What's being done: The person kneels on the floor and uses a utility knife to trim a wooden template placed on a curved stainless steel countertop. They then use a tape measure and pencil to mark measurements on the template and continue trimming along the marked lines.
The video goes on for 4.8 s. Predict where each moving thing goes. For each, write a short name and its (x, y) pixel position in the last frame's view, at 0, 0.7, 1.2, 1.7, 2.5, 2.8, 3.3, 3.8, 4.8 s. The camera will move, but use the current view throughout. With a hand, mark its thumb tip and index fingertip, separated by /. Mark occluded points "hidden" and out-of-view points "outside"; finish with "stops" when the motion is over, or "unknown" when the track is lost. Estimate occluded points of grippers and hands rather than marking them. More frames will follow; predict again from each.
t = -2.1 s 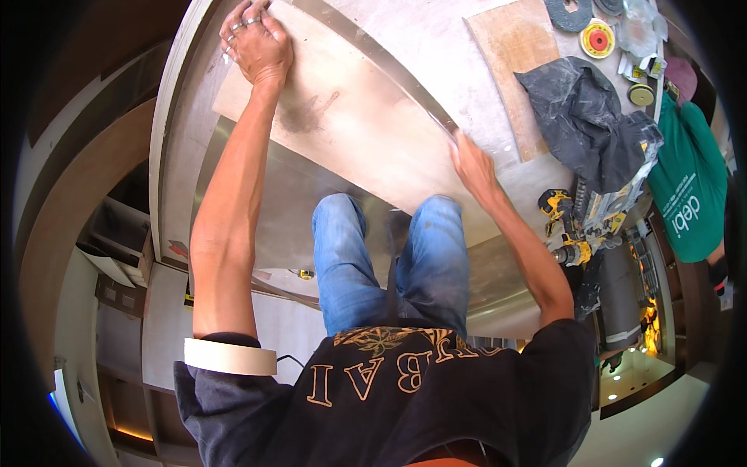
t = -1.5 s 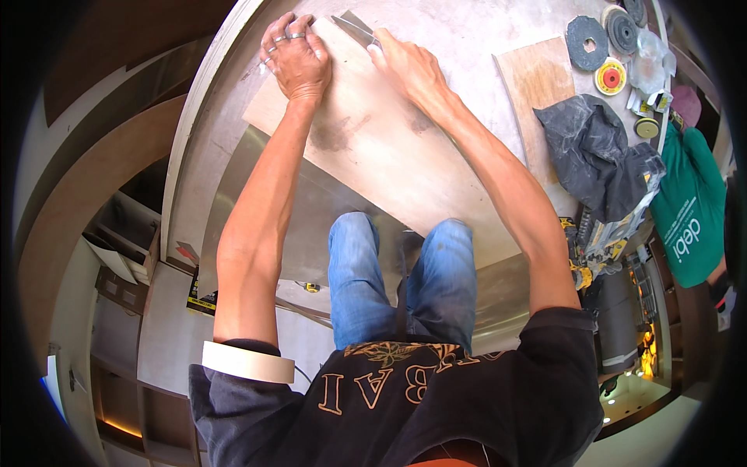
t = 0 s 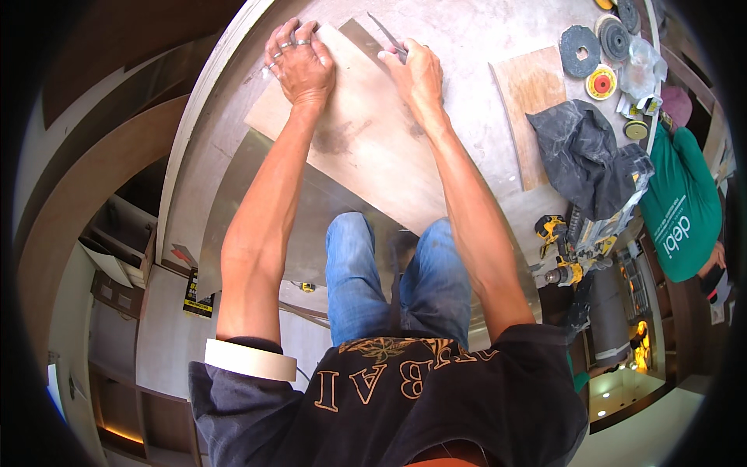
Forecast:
utility knife: (389, 36) (484, 144) (428, 123) (438, 137) (458, 163) (466, 172) (493, 211) (465, 173) (489, 208)
left hand: (315, 39)/(316, 26) (308, 39)/(310, 23) (302, 36)/(306, 20) (302, 40)/(306, 23) (304, 38)/(307, 22) (303, 38)/(306, 22) (291, 32)/(291, 14) (290, 30)/(292, 13) (286, 34)/(289, 18)
right hand: (390, 54)/(395, 55) (484, 152)/(485, 146) (442, 145)/(442, 134) (451, 154)/(452, 145) (467, 177)/(467, 170) (477, 187)/(478, 181) (494, 221)/(495, 216) (474, 187)/(474, 180) (492, 214)/(493, 209)

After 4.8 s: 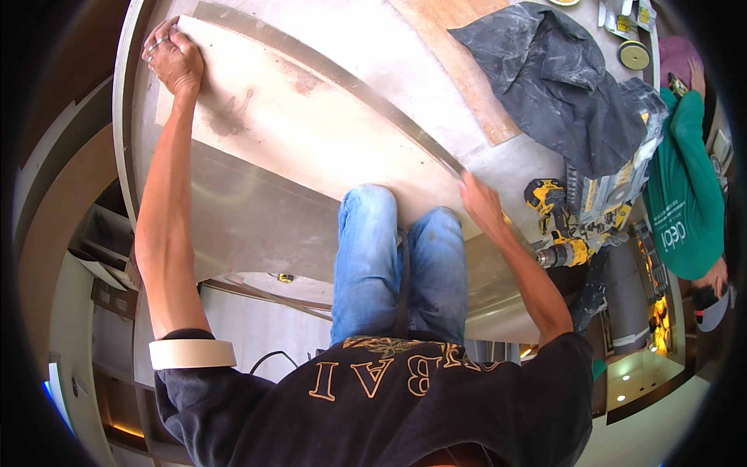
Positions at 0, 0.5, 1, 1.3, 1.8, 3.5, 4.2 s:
utility knife: (455, 173) (393, 117) (320, 68) (456, 174) (368, 85) (468, 150) (482, 218)
left hand: (173, 33)/(177, 17) (175, 33)/(179, 18) (178, 30)/(181, 16) (181, 30)/(184, 16) (182, 27)/(185, 13) (169, 39)/(165, 28) (145, 35)/(136, 36)
right hand: (459, 180)/(461, 173) (405, 135)/(403, 122) (347, 87)/(346, 79) (460, 178)/(460, 167) (371, 96)/(374, 81) (458, 164)/(463, 158) (474, 227)/(482, 219)

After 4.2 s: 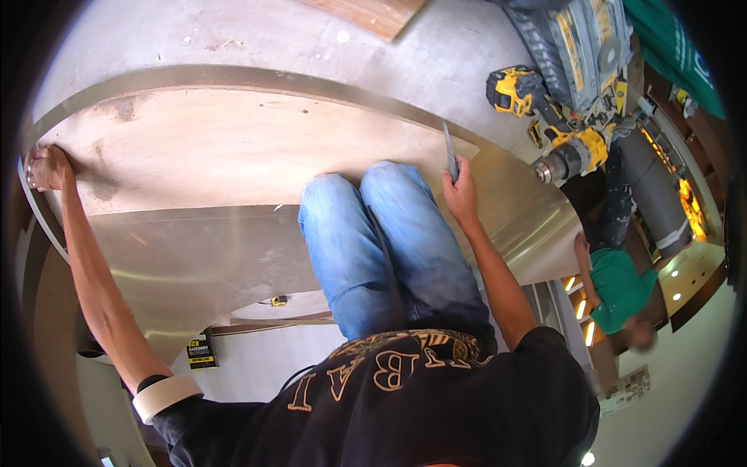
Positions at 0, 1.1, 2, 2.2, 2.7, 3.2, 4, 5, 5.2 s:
utility knife: (451, 155) (285, 73) (352, 89) (455, 131) (289, 73) (298, 78) (283, 75) (317, 74) (319, 48)
left hand: (44, 140)/(41, 145) (235, 89)/(221, 79) (227, 95)/(213, 84) stops
right hand: (444, 171)/(453, 157) (314, 92)/(316, 78) (373, 105)/(365, 84) (464, 143)/(465, 128) (317, 88)/(318, 74) (328, 93)/(327, 78) (308, 91)/(308, 73) (343, 92)/(337, 74) (334, 75)/(333, 60)

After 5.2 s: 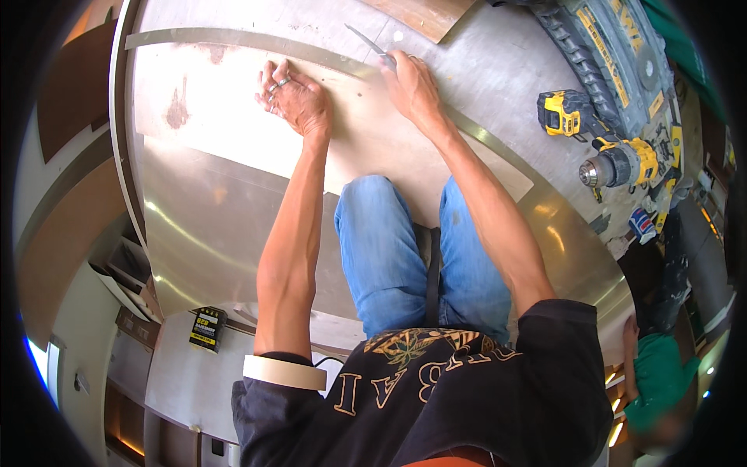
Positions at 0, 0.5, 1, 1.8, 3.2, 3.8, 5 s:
utility knife: (376, 49) (366, 53) (350, 46) (367, 72) (308, 55) (373, 53) (440, 91)
right hand: (387, 74)/(387, 62) (374, 70)/(383, 64) (364, 65)/(375, 58) (382, 85)/(388, 81) (324, 61)/(328, 57) (390, 67)/(384, 56) (447, 103)/(444, 97)

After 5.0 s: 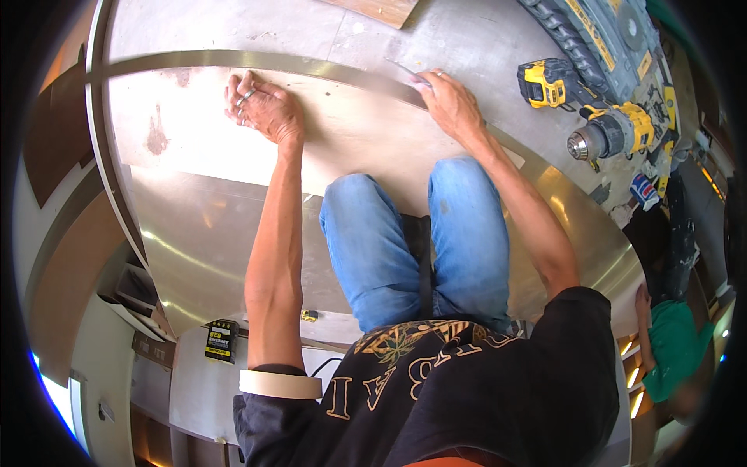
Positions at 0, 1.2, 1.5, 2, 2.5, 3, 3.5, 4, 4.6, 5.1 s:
utility knife: (413, 76) (376, 104) (384, 116) (392, 118) (514, 203) (507, 213) (509, 210) (471, 252) hidden hidden
curved plywood template: (315, 134) (315, 134) (315, 134) (315, 134) (325, 138) (333, 160) (333, 162) (350, 144) stops
yellow and black tape measure: (309, 315) (309, 315) (309, 315) (309, 315) (309, 315) (309, 315) (309, 315) (309, 315) (307, 306) (279, 338)
left hand: (260, 83)/(252, 73) (272, 90)/(261, 81) (272, 94)/(262, 81) (275, 85)/(264, 73) (137, 129)/(122, 131) (145, 148)/(140, 156) (187, 187)/(171, 183) (299, 302)/(294, 296) (316, 292)/(299, 290) (279, 322)/(274, 313)
right hand: (421, 87)/(418, 81) (379, 128)/(391, 108) (378, 132)/(388, 109) (386, 124)/(397, 104) (506, 197)/(508, 189) (502, 208)/(505, 202) (501, 208)/(508, 203) (480, 222)/(487, 218) (422, 241)/(430, 229) (446, 280)/(461, 273)

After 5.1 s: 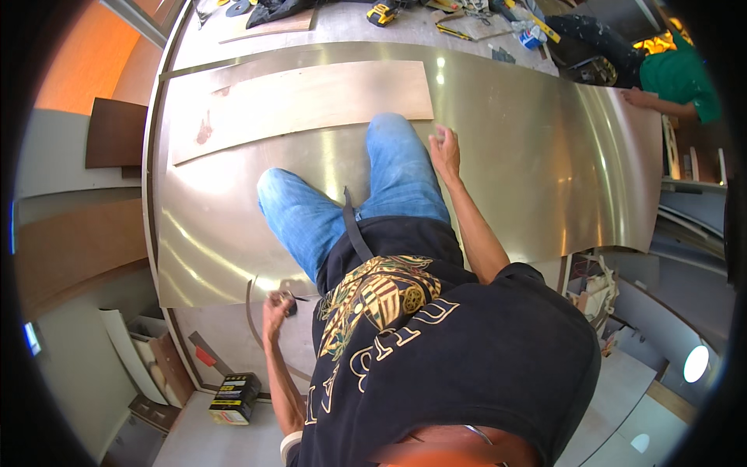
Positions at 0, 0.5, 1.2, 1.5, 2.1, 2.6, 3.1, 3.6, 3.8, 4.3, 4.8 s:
curved plywood template: (309, 102) (309, 102) (309, 102) (344, 114) (344, 106) (345, 106) (354, 112) stops
yellow and black tape measure: (287, 306) (382, 92) (441, 87) (453, 113) (450, 266) (505, 139) (434, 87) (438, 86) (435, 88) (436, 80) (436, 80)
left hand: (291, 299)/(285, 293) (387, 103)/(372, 89) (399, 53)/(397, 49) (400, 77)/(402, 72) (398, 75)/(397, 69) (387, 85)/(386, 79) (397, 63)/(399, 62) (425, 46)/(425, 43) (430, 52)/(429, 53) stops
right hand: (430, 137)/(438, 127) (367, 107)/(377, 70) (432, 92)/(440, 85) (442, 116)/(454, 113) (439, 263)/(452, 266) (495, 137)/(507, 136) (426, 88)/(438, 86) (429, 86)/(441, 83) (426, 88)/(442, 81) (487, 58)/(491, 56) unknown

